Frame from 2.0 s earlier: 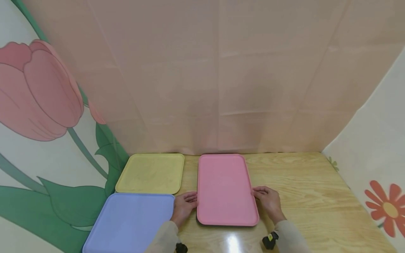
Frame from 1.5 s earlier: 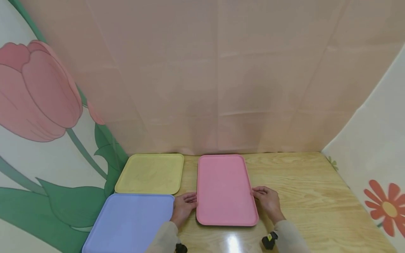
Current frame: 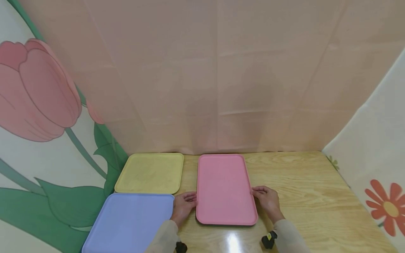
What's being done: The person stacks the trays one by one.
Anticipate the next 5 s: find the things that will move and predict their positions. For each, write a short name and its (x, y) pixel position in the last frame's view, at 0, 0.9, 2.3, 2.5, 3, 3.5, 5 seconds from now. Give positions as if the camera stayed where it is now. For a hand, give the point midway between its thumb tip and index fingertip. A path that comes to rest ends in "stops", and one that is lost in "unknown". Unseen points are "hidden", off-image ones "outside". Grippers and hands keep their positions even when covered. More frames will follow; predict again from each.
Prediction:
left hand: (205, 198) (204, 198) (157, 199) (151, 200) (136, 202) (123, 207) (110, 213)
right hand: (260, 191) (260, 191) (226, 189) (219, 190) (207, 198) (197, 208) (182, 226)

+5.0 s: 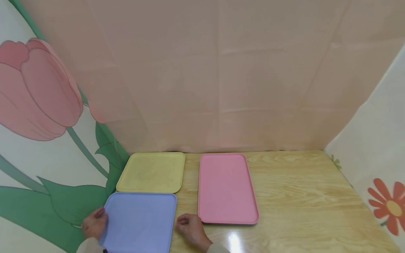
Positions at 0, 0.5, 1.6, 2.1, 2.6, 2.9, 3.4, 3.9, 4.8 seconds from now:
blue tray: (135, 223) (135, 224) (137, 223) (138, 221) (141, 217) (144, 213) (150, 208) (158, 204) (177, 195)
left hand: (111, 212) (108, 211) (107, 213) (108, 211) (110, 207) (113, 204) (119, 198) (128, 194) (147, 186)
right hand: (183, 225) (180, 226) (181, 226) (182, 220) (185, 214) (189, 210) (196, 206) (204, 202) (224, 193)

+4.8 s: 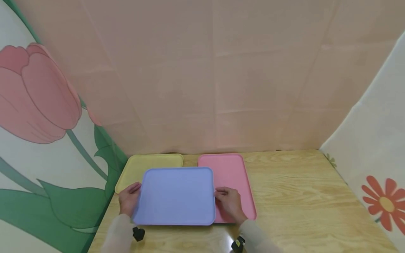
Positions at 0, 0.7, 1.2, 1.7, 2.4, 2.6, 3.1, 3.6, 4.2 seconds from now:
blue tray: (176, 195) (190, 190) (198, 188) (204, 187) (212, 188) (213, 189) stops
left hand: (146, 188) (159, 182) (167, 179) (175, 174) (183, 172) (184, 174) (185, 176) (185, 178) (180, 192)
right hand: (222, 193) (236, 187) (244, 185) (251, 188) (259, 192) (260, 193) (261, 193) (262, 191) (257, 175)

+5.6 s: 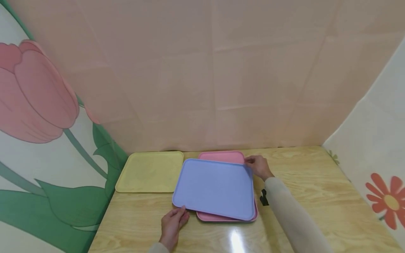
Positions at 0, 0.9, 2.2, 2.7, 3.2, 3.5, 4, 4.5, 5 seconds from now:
blue tray: (215, 188) (216, 188) (218, 189) (219, 190) (220, 190) (221, 191) (222, 189) (223, 186) (223, 185)
left hand: (192, 208) (190, 202) (191, 191) (193, 188) (196, 186) (198, 184) (202, 183) stops
right hand: (252, 162) (258, 168) (265, 181) (267, 186) (269, 194) (270, 199) (270, 204) (267, 208) (265, 205)

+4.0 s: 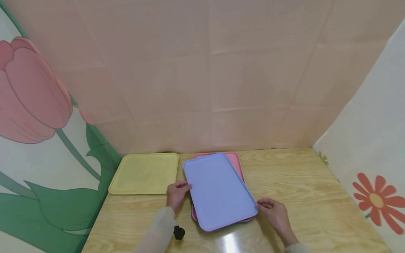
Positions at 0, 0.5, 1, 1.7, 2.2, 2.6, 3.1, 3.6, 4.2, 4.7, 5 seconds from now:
left hand: (198, 184) (200, 184) (201, 185) (201, 184) (201, 185) (201, 185) (201, 185) (190, 184) (177, 188) (179, 192) (182, 196)
right hand: (264, 204) (261, 207) (259, 205) (258, 202) (258, 203) (258, 203) (259, 201) (252, 180) (238, 175) (231, 176) (225, 176)

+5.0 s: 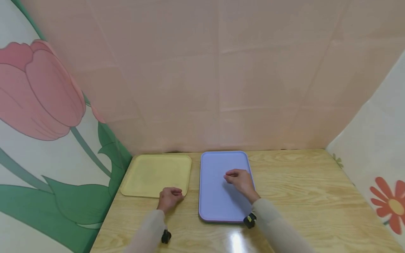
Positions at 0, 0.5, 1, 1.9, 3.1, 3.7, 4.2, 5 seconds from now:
yellow tray: (158, 176) (163, 179) (163, 179) (163, 179) (164, 186) (163, 195) (164, 198) (164, 199)
left hand: (190, 195) (192, 197) (171, 190) (155, 199) (146, 200) (141, 200) (142, 201) (145, 210)
right hand: (233, 176) (224, 177) (213, 179) (205, 173) (205, 175) (200, 179) (194, 185) (191, 183)

